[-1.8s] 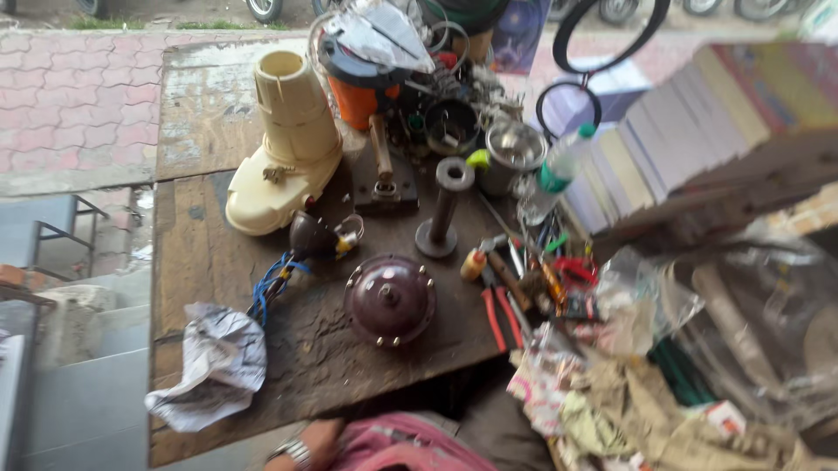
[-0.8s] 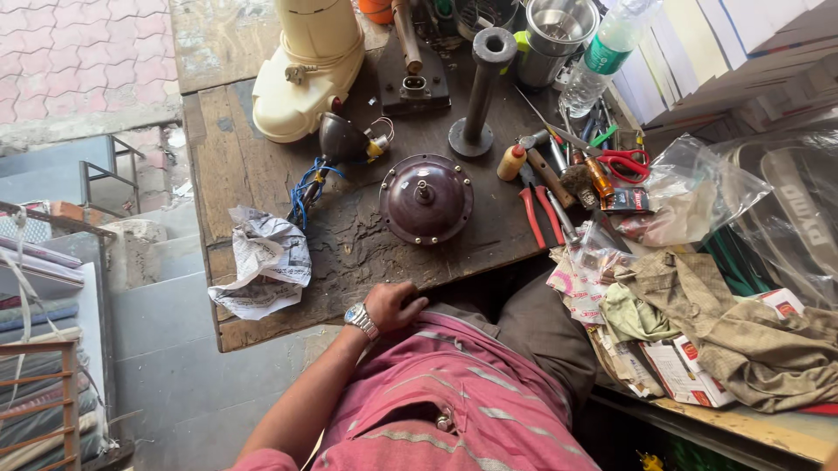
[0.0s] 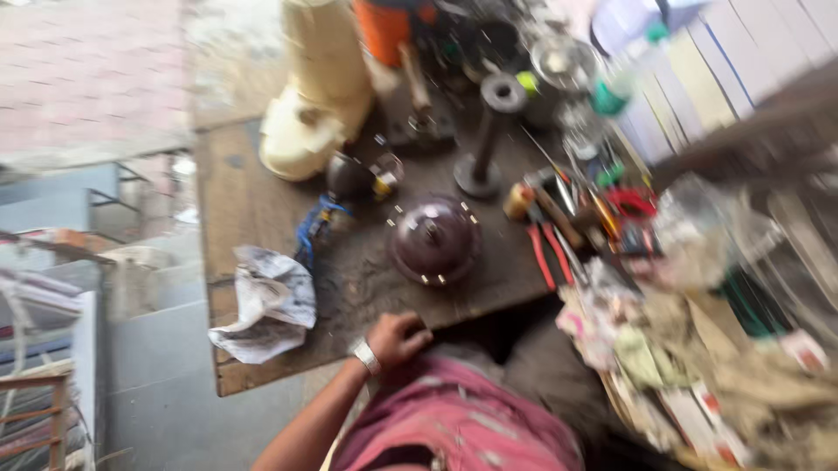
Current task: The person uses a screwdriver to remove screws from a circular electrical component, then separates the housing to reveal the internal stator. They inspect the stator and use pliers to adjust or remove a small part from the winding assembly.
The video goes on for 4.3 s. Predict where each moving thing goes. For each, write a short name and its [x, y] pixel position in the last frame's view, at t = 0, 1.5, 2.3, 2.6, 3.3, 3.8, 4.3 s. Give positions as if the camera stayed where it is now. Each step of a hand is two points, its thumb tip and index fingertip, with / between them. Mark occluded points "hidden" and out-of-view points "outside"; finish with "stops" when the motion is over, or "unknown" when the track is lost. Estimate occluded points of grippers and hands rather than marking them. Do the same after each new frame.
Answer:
round maroon fan motor housing: [433, 241] [442, 221] stops
red-handled scissors: [619, 199] [619, 199] [619, 199] [619, 199] [632, 169] [626, 174] [619, 180]
left hand: [434, 335]/[426, 329] [436, 270]/[390, 212] stops
right hand: [517, 173]/[525, 140] [459, 273]/[498, 229] [527, 435]/[447, 414] [596, 200]/[599, 192] [594, 179]/[607, 165] [611, 185]/[610, 173] [561, 152]/[560, 154]

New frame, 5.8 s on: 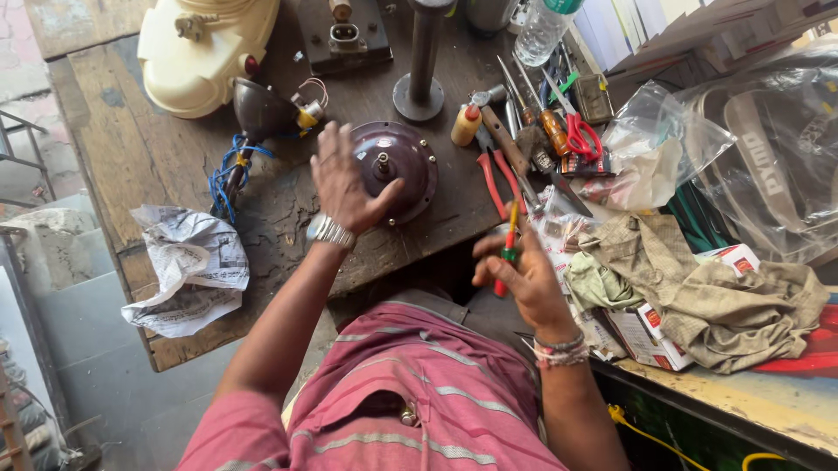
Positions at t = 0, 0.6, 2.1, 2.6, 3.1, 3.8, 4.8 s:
round maroon fan motor housing: [385, 173] [382, 162] [375, 153] [375, 153] [386, 158] [383, 161] [377, 157]
long screwdriver with red and green handle: [511, 235] [477, 252] [476, 242] [476, 241] [492, 243] [468, 250] [484, 199]
left hand: [398, 187]/[346, 131] [390, 135]/[376, 126] [386, 116]/[372, 122] [388, 116]/[371, 123] [393, 133]/[383, 119] [395, 137]/[386, 117] [390, 133]/[376, 111]
right hand: [495, 266]/[499, 228] [487, 283]/[491, 265] [485, 276]/[490, 255] [487, 278]/[493, 257] [497, 276]/[502, 254] [482, 273]/[475, 258] [497, 210]/[494, 195]

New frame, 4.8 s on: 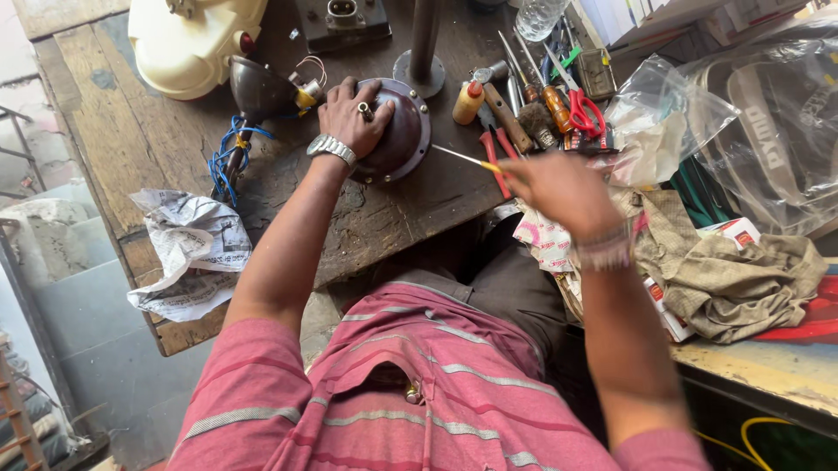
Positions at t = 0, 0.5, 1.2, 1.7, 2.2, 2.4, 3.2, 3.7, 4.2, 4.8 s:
round maroon fan motor housing: [380, 131] [391, 146] [391, 144] [394, 141] [396, 140] [397, 141] [398, 141] [397, 141] [395, 133] [394, 129]
long screwdriver with red and green handle: [492, 167] [474, 251] [472, 248] [480, 244] [478, 248] [477, 250] [476, 248] [460, 247] [500, 195] [514, 213]
left hand: [393, 106]/[378, 83] [407, 121]/[380, 107] [406, 122]/[377, 96] [404, 118]/[374, 101] [406, 115]/[374, 104] [406, 115]/[375, 104] [409, 116]/[375, 102] [411, 122]/[374, 95] [396, 111]/[374, 93] [405, 124]/[361, 80]
right hand: [503, 182]/[499, 167] [485, 274]/[486, 250] [478, 265]/[472, 243] [486, 269]/[486, 243] [481, 274]/[485, 246] [480, 275]/[484, 247] [481, 276]/[484, 249] [466, 272]/[461, 251] [455, 187]/[457, 191] [474, 196]/[470, 185]

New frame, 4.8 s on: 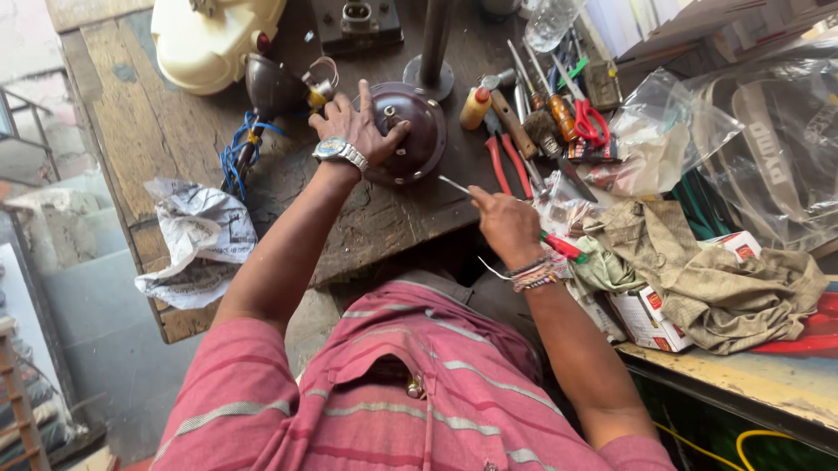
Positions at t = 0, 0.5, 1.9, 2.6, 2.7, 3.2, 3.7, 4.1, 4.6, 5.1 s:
long screwdriver with red and green handle: [513, 221] [511, 208] [530, 171] [528, 159] [526, 170] [520, 187] [501, 146] [529, 175] [524, 160] [517, 177]
left hand: [408, 129]/[366, 84] [405, 119]/[388, 88] [413, 127]/[386, 99] [414, 127]/[377, 96] [416, 128]/[372, 97] [411, 120]/[365, 99] [412, 118]/[379, 93] [416, 124]/[365, 95] [414, 121]/[377, 94] [414, 121]/[375, 95]
right hand: [474, 203]/[470, 192] [472, 187]/[469, 176] [474, 171]/[471, 161] [470, 163]/[469, 161] [472, 162]/[470, 159] [465, 177]/[462, 170] [454, 151]/[458, 151] [472, 169]/[470, 163] [465, 164]/[465, 165] [463, 167]/[463, 164]

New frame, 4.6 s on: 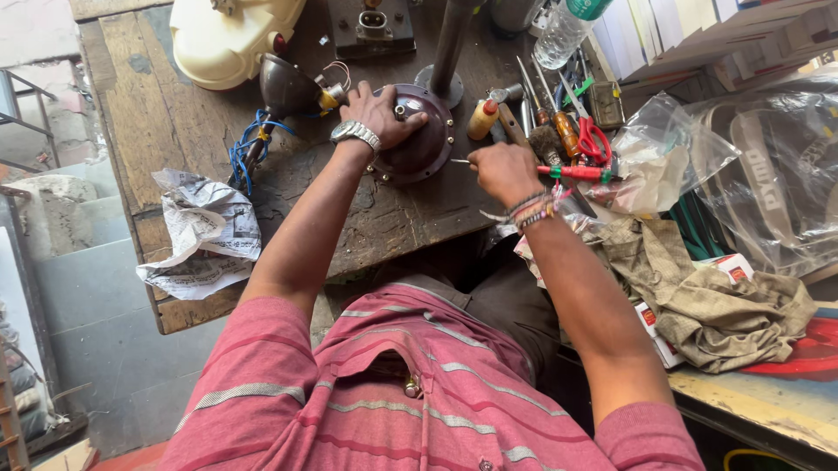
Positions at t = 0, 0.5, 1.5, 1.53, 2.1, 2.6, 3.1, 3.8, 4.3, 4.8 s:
round maroon fan motor housing: [407, 133] [407, 133] [412, 141] [412, 141] [415, 139] [420, 168] [421, 154] [424, 154] [423, 153] [417, 154]
long screwdriver with red and green handle: [534, 169] [526, 185] [528, 196] [528, 195] [515, 191] [543, 202] [540, 203] [545, 200] [573, 196] [501, 191]
left hand: [428, 122]/[393, 93] [429, 122]/[391, 93] [429, 134]/[403, 93] [429, 133]/[403, 93] [434, 135]/[396, 100] [417, 175]/[380, 132] [434, 136]/[414, 109] [436, 136]/[409, 105] [412, 171]/[372, 127] [412, 172]/[380, 119]
right hand: [475, 169]/[475, 169] [473, 171]/[473, 169] [474, 180]/[473, 175] [474, 180]/[474, 175] [469, 180]/[469, 185] [490, 184]/[487, 178] [488, 190]/[485, 183] [492, 186]/[489, 181] [524, 162]/[527, 162] [475, 166]/[479, 160]

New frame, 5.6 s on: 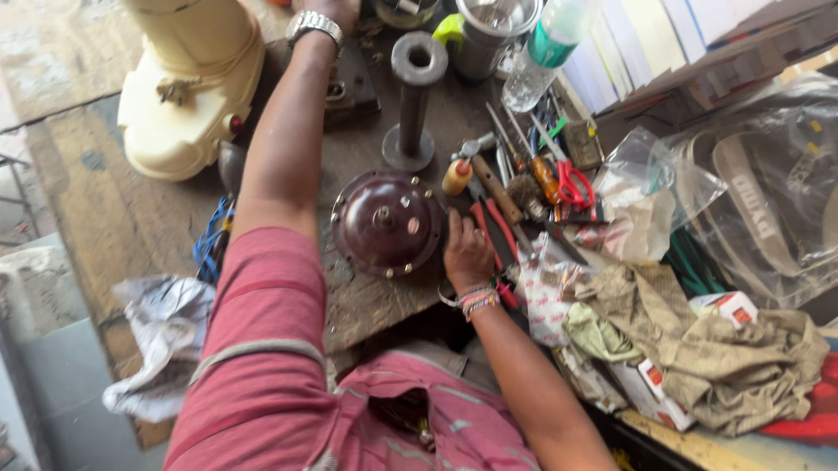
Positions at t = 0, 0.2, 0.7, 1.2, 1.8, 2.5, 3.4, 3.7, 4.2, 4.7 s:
long screwdriver with red and green handle: [482, 259] [482, 263] [481, 264] [477, 260] [484, 265] [484, 279] [508, 264] [516, 265] [519, 261] [520, 253]
small green-handled screwdriver: hidden hidden hidden hidden [477, 219] [526, 208] [280, 226] [282, 228] [287, 229] [298, 219]
right hand: [457, 232]/[453, 210] [458, 234]/[456, 213] [458, 238]/[456, 218] [456, 236]/[454, 217] [451, 227]/[451, 213] [440, 240]/[444, 226] [460, 242]/[457, 235] [467, 246]/[465, 240] [467, 246]/[465, 249] [453, 247]/[453, 245]

